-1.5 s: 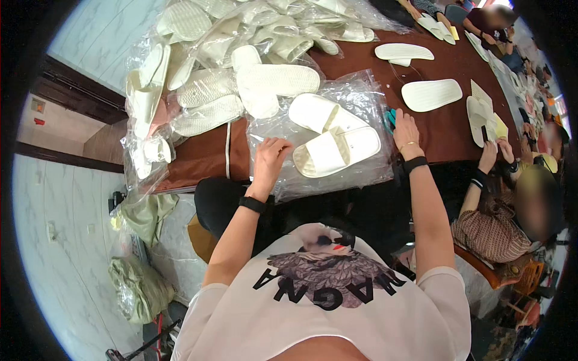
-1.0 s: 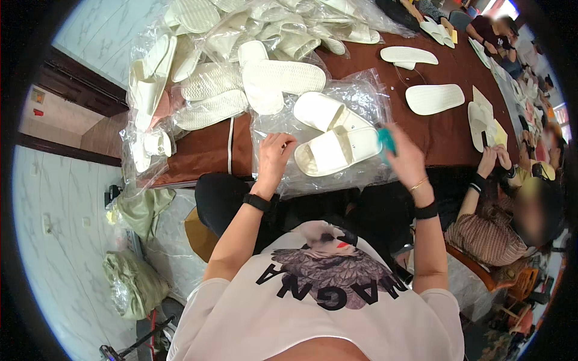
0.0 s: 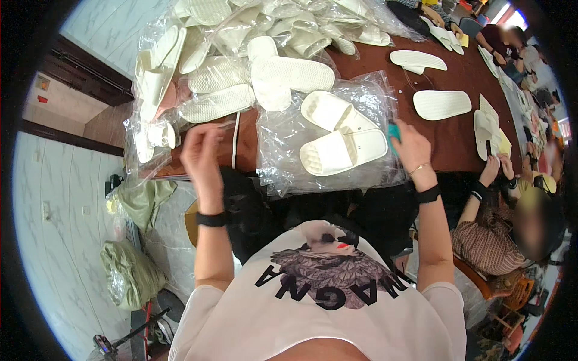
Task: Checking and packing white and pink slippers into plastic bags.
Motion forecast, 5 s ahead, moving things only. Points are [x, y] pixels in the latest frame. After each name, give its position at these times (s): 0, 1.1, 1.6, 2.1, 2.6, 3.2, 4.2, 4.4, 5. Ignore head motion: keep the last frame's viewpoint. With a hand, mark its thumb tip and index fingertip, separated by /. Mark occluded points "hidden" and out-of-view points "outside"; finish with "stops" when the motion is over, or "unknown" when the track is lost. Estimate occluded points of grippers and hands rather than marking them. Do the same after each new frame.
teal-handled scissors: [394, 134] [411, 136] stops
white slipper: [343, 152] [360, 158] [364, 146] [371, 103] [446, 77] stops
white slipper: [334, 113] [325, 114] [332, 115] [370, 73] [439, 76] stops
crossed pair of white slippers: [284, 74] [284, 74] [284, 74] [284, 74] [284, 74] [283, 69] [343, 136] [343, 136] [324, 138]
clear plastic bag: [288, 70] [288, 70] [288, 70] [288, 70] [288, 70] [285, 54] [347, 129] stops
left hand: [215, 131]/[217, 129] [239, 167]/[236, 155] [301, 141]/[306, 120] [303, 141]/[304, 124] [303, 141]/[304, 124] stops
right hand: [393, 138]/[398, 122] [367, 158]/[373, 150] [364, 148]/[364, 138] [380, 123]/[386, 116] [399, 58]/[399, 47] [258, 27]/[254, 20] [420, 140]/[414, 139] [402, 132]/[393, 129] [346, 140]/[344, 125]

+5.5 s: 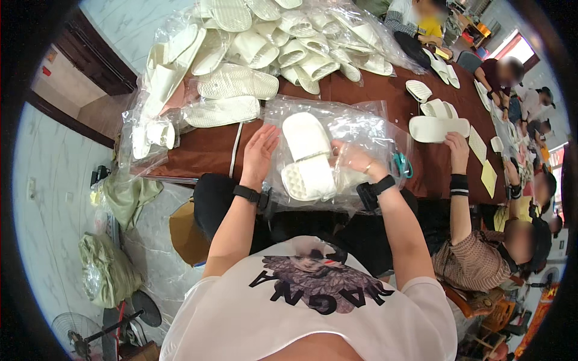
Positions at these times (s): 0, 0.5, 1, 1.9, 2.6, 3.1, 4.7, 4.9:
crossed pair of white slippers: [309, 160] [322, 158] [446, 151] [440, 128] [430, 117] stops
clear plastic bag: [339, 149] [330, 149] [333, 153] [329, 156] [314, 144] [325, 148] hidden hidden
clear plastic bag: [228, 97] [228, 97] [228, 97] [228, 97] [228, 97] [228, 97] [322, 151] [326, 156]
stack of clear plastic bags: [330, 164] [330, 164] [330, 164] [336, 160] [321, 146] [327, 148] [333, 151] [333, 151]
left hand: [264, 134]/[270, 126] [279, 158]/[282, 145] [280, 155]/[281, 140] [280, 155]/[262, 130] [267, 134]/[248, 119] [274, 156]/[267, 136] [331, 199]/[340, 190] [298, 182]/[305, 176]
right hand: [329, 162]/[329, 150] [337, 163]/[343, 148] [453, 162]/[462, 156] [451, 126]/[462, 120] [368, 143]/[381, 128] [352, 182]/[355, 159] [347, 179]/[353, 161] [357, 172]/[361, 161]

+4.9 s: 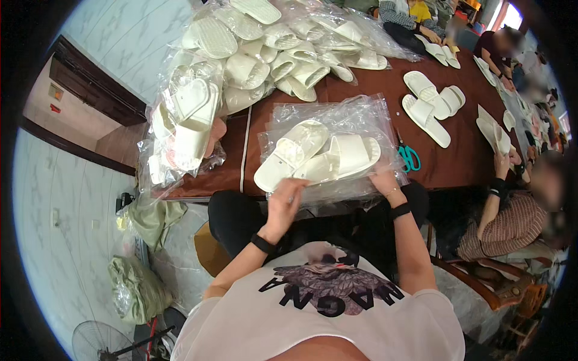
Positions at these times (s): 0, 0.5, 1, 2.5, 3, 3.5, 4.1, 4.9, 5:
white slipper: [291, 155] [291, 155] [291, 155] [291, 155] [291, 155] [332, 167] [291, 154] [309, 138] [315, 137]
white slipper: [339, 159] [339, 159] [337, 132] [324, 130] [351, 126] [331, 71] [354, 151] [342, 172] [338, 170]
clear plastic bag: [325, 161] [334, 155] [379, 98] [249, 98] [197, 111] [226, 122] [236, 150] stops
left hand: [300, 190]/[306, 183] [294, 193]/[295, 183] [296, 192]/[296, 185] [243, 115]/[235, 101] [193, 131]/[196, 124] [227, 142]/[229, 129] [293, 155]/[285, 142] [305, 147]/[306, 142] [308, 145]/[309, 141]
right hand: [364, 171]/[367, 159] [378, 140]/[379, 137] [409, 48]/[405, 47] [277, 61]/[258, 54] [340, 131]/[336, 132] [334, 74]/[328, 85] [362, 131]/[363, 129] [351, 172]/[351, 168] [344, 173]/[344, 168]

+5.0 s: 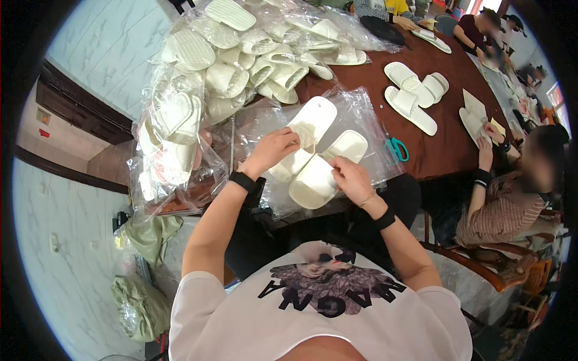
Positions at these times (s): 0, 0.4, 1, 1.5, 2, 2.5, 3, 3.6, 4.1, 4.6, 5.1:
teal-handled scissors: [396, 147] [388, 143] [391, 142] [390, 140] [404, 129] [314, 168] [309, 175] [321, 163] [372, 139] [379, 136] [400, 141]
left hand: [296, 147]/[297, 142] [297, 170]/[301, 167] [286, 181]/[287, 177] [288, 188]/[292, 177] [282, 166]/[281, 162] [278, 162]/[277, 158] [279, 164]/[276, 161] [277, 163]/[275, 160] [165, 229]/[164, 225] [197, 262]/[195, 263] [196, 219]/[188, 211]
right hand: [334, 172]/[334, 167] [391, 148]/[392, 140] [398, 148]/[401, 137] [392, 144]/[393, 134] [403, 134]/[410, 121] [335, 171]/[322, 147] [330, 179]/[318, 158] [339, 167]/[336, 149] [377, 143]/[373, 127] [382, 136]/[384, 124] [406, 139]/[406, 130]

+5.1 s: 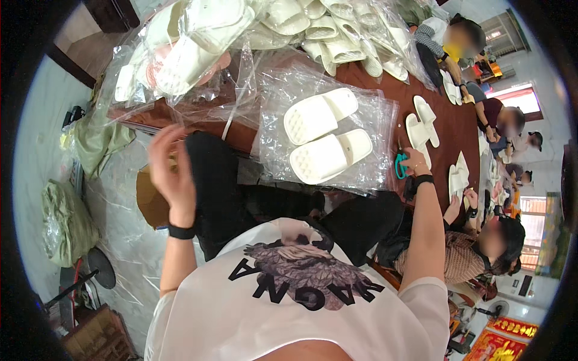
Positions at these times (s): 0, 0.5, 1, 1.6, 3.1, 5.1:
white slipper: [321, 116] [324, 115] [321, 123] [310, 152] [452, 151] [452, 151]
white slipper: [331, 155] [330, 156] [367, 130] [329, 175] [455, 158] [455, 158]
clear plastic bag: [228, 90] [228, 90] [228, 90] [228, 90] [301, 107] [296, 120]
left hand: [183, 146]/[179, 132] [303, 125]/[314, 102] [300, 114]/[309, 102] [314, 105]/[325, 117] [327, 145]/[351, 141] [281, 152]/[284, 136]
right hand: [401, 163]/[405, 156] [328, 147]/[340, 130] [378, 164]/[371, 158] [348, 184]/[337, 179] [330, 123]/[330, 102] [347, 93]/[354, 77]

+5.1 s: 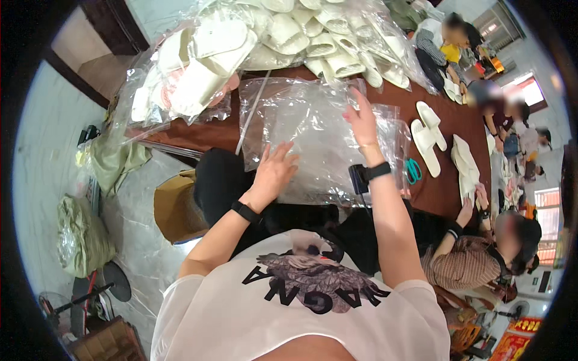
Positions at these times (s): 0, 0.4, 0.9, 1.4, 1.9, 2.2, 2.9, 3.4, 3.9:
clear plastic bag: [305, 135] [301, 134] [303, 136] [298, 133] [289, 125] [289, 128] [317, 136] [337, 139] [335, 140]
stack of clear plastic bags: [330, 155] [330, 155] [331, 154] [328, 154] [317, 145] [316, 145] [333, 149] stops
left hand: [292, 166]/[295, 151] [277, 140]/[263, 118] [282, 130]/[280, 130] [297, 143]/[289, 131] [260, 141]/[254, 137] [260, 138]/[251, 133] [299, 159]/[293, 150] [295, 162]/[296, 139] [294, 158]/[296, 135]
right hand: [351, 106]/[357, 90] [321, 105]/[324, 101] [299, 103]/[303, 98] [315, 91]/[322, 89] [253, 76]/[259, 67] [258, 83]/[267, 75] [299, 97]/[303, 91] [327, 138]/[323, 125] [373, 180]/[377, 160]

